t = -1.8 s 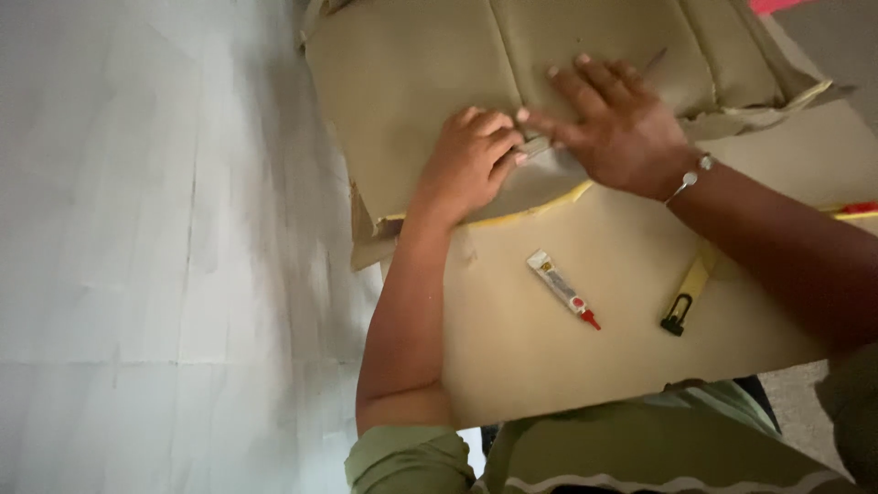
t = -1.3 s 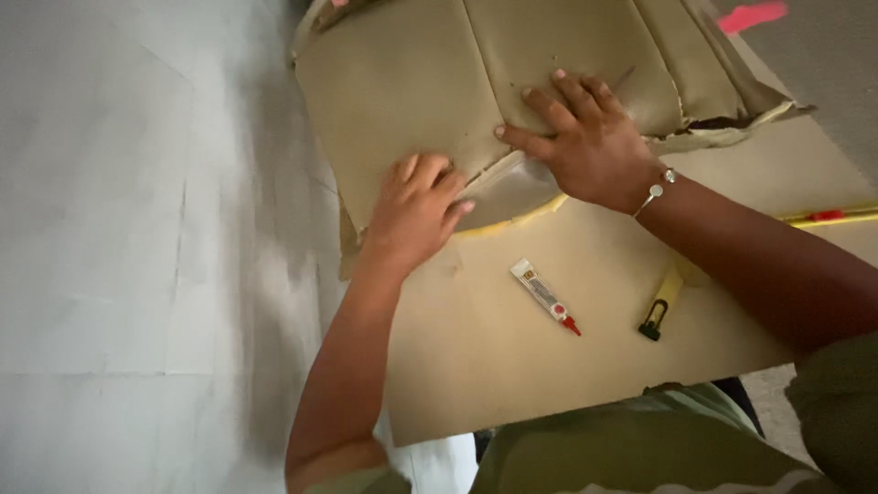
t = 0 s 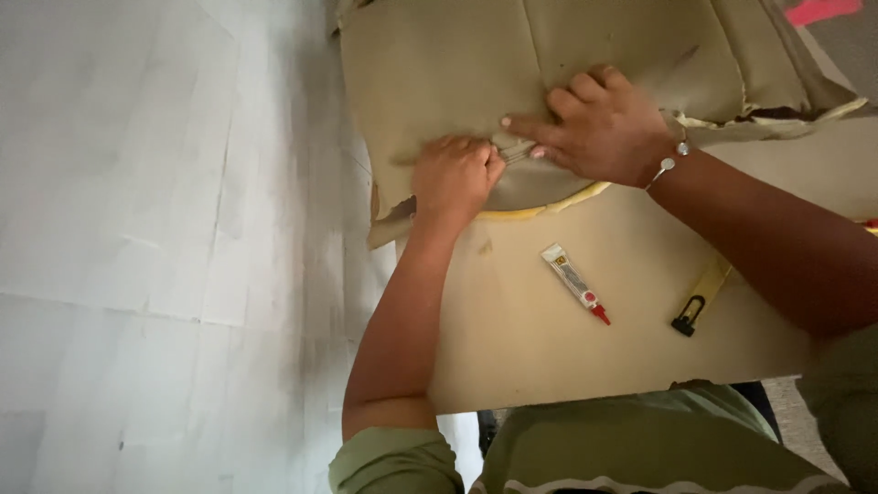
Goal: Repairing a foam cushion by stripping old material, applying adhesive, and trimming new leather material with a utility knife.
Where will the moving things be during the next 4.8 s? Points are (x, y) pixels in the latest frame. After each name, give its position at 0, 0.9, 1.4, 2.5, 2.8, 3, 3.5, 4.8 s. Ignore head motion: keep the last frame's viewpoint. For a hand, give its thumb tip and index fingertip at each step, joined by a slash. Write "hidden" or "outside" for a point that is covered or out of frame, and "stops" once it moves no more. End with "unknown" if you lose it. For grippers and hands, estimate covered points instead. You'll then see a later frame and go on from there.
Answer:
tan leather foam-backed seat cover: (546, 99) (545, 95) (549, 93) (541, 85) (538, 88) (540, 89) (537, 89) (527, 90)
left hand: (486, 150)/(478, 163) (441, 170)/(430, 185) (454, 156)/(437, 171) (534, 71)/(541, 84) (552, 89)/(542, 109) (572, 121)/(561, 113) (578, 130)/(565, 122) (559, 128)/(605, 109)
right hand: (533, 142)/(508, 111) (527, 139)/(513, 108) (541, 135)/(499, 116) (540, 135)/(534, 113) (607, 127)/(604, 105) (617, 146)/(618, 108) (655, 109)/(641, 95) (737, 116)/(722, 102)

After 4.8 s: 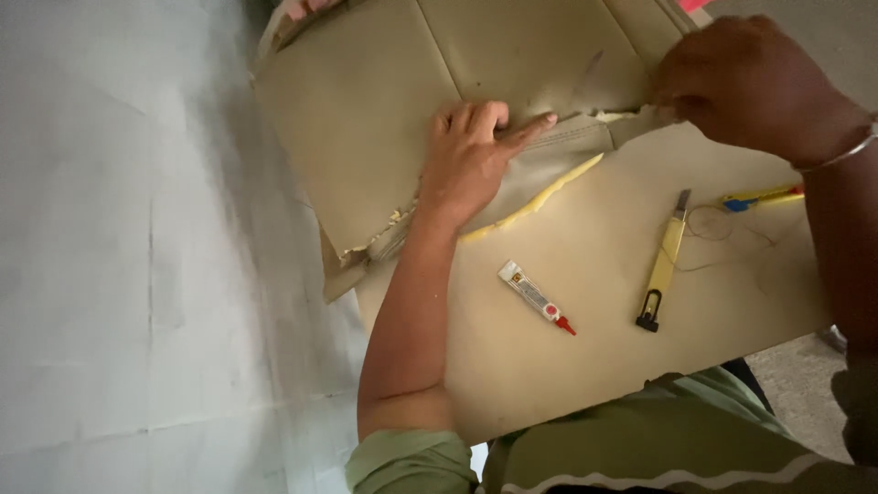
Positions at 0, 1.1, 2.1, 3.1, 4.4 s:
right hand: (680, 104)/(662, 93) (656, 99)/(649, 46) (672, 74)/(651, 29) (664, 81)/(662, 43) (621, 101)/(625, 83)

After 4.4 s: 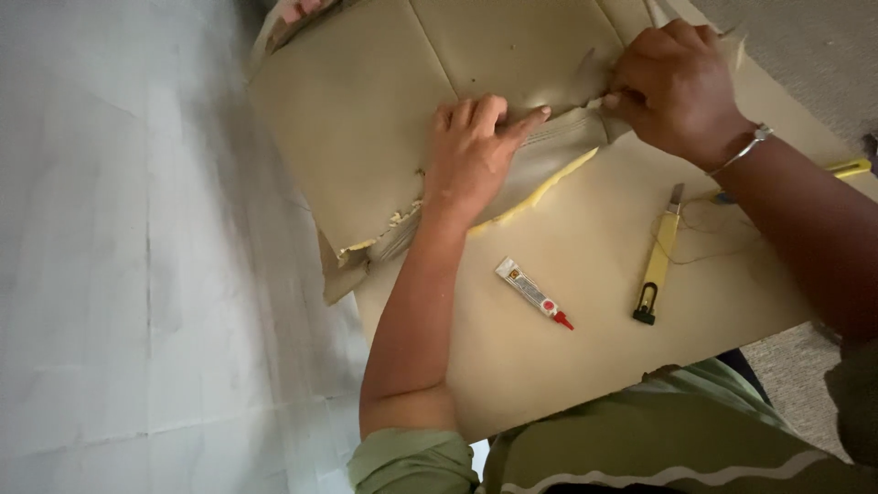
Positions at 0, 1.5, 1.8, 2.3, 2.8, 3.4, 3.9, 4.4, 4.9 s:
tan leather foam-backed seat cover: (466, 104) (469, 107) (465, 110) (481, 108) (485, 120) (492, 121) (494, 121) (502, 125) (496, 135)
glue tube with red nozzle: (532, 291) (532, 291) (532, 291) (532, 291) (532, 291) (532, 291) (532, 291) (562, 229) (604, 141)
left hand: (514, 131)/(541, 107) (533, 145)/(558, 120) (535, 149)/(557, 120) (534, 143)/(535, 111) (496, 161)/(477, 123) (506, 219)/(478, 136) (487, 186)/(467, 129) (502, 186)/(484, 103) (515, 129)/(512, 121)
right hand: (614, 99)/(618, 81) (623, 83)/(609, 78) (558, 142)/(555, 73) (568, 105)/(563, 72) (571, 102)/(571, 78) (574, 112)/(570, 73) (575, 98)/(573, 68) (542, 287)/(508, 251) (605, 149)/(599, 148)

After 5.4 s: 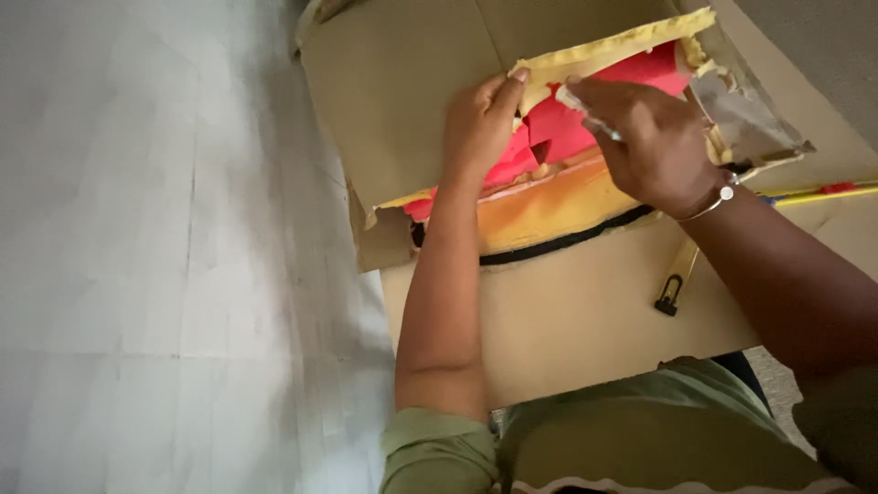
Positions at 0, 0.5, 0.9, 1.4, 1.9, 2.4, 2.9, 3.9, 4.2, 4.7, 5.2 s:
tan leather foam-backed seat cover: (524, 103) (520, 99) (518, 106) (519, 97) (519, 96) (518, 103) (513, 110) (517, 109) (516, 109) (517, 106) (518, 86)
glue tube with red nozzle: (587, 113) (601, 82) (585, 116) (585, 130) (593, 158) (556, 197) (579, 156) (547, 354) stops
left hand: (520, 77)/(520, 113) (522, 76)/(511, 105) (525, 83)/(518, 111) (526, 79)/(522, 111) (532, 73)/(523, 111) (534, 80)/(522, 120) (527, 76)/(518, 109) (542, 111)/(550, 86) (548, 161)/(556, 83) (508, 103)/(526, 77) (489, 80)/(497, 49)
right hand: (589, 114)/(588, 90) (615, 90)/(603, 70) (597, 126)/(599, 120) (589, 139)/(581, 124) (580, 157)/(577, 144) (556, 206)/(549, 199) (576, 168)/(570, 161) (558, 252)/(556, 240) (571, 234)/(554, 225) (579, 233)/(562, 226) (555, 146)/(555, 132)

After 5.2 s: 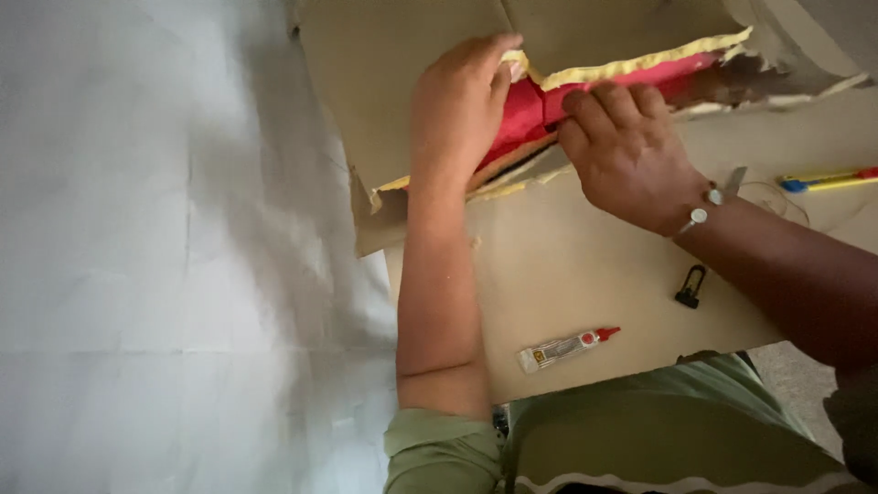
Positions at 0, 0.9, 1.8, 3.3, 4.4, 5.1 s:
left hand: (502, 69)/(510, 37) (550, 160)/(524, 108) (499, 121)/(491, 107) (578, 129)/(554, 80) (583, 126)/(551, 100) (581, 150)/(553, 118)
right hand: (571, 138)/(571, 124) (555, 100)/(542, 76) (554, 95)/(557, 79) (655, 76)/(650, 46) (652, 34)/outside (603, 106)/(591, 80)

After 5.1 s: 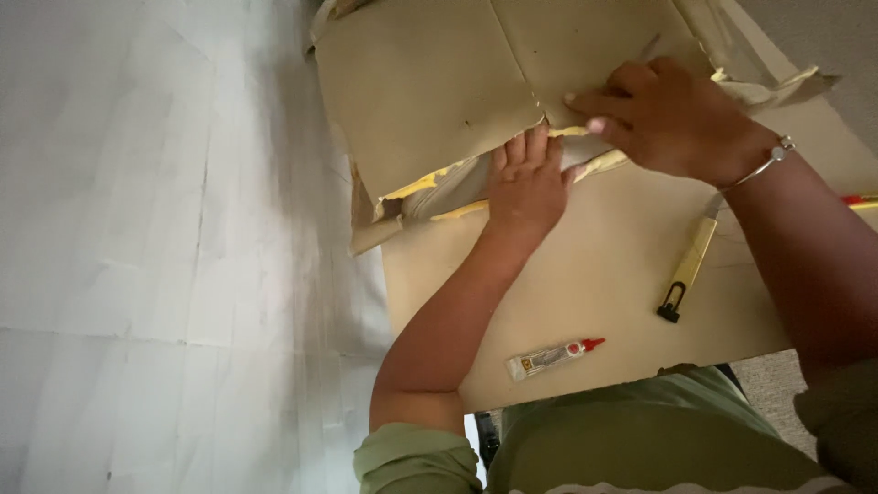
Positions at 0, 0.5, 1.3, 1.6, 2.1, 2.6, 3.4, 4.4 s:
tan leather foam-backed seat cover: (532, 91) (532, 87) (530, 94) (531, 88) (537, 89) (533, 106) (528, 99) (528, 116)
left hand: (576, 167)/(550, 135) (584, 225)/(566, 160) (470, 175)/(504, 146) (491, 183)/(510, 157) (470, 121)/(501, 76) (530, 164)/(517, 63) (484, 136)/(498, 72) (600, 223)/(579, 161)
right hand: (597, 125)/(587, 100) (572, 116)/(550, 72) (577, 113)/(547, 72) (576, 126)/(545, 70) (613, 136)/(568, 62) (595, 148)/(564, 51) (597, 104)/(556, 75) (604, 126)/(590, 100)

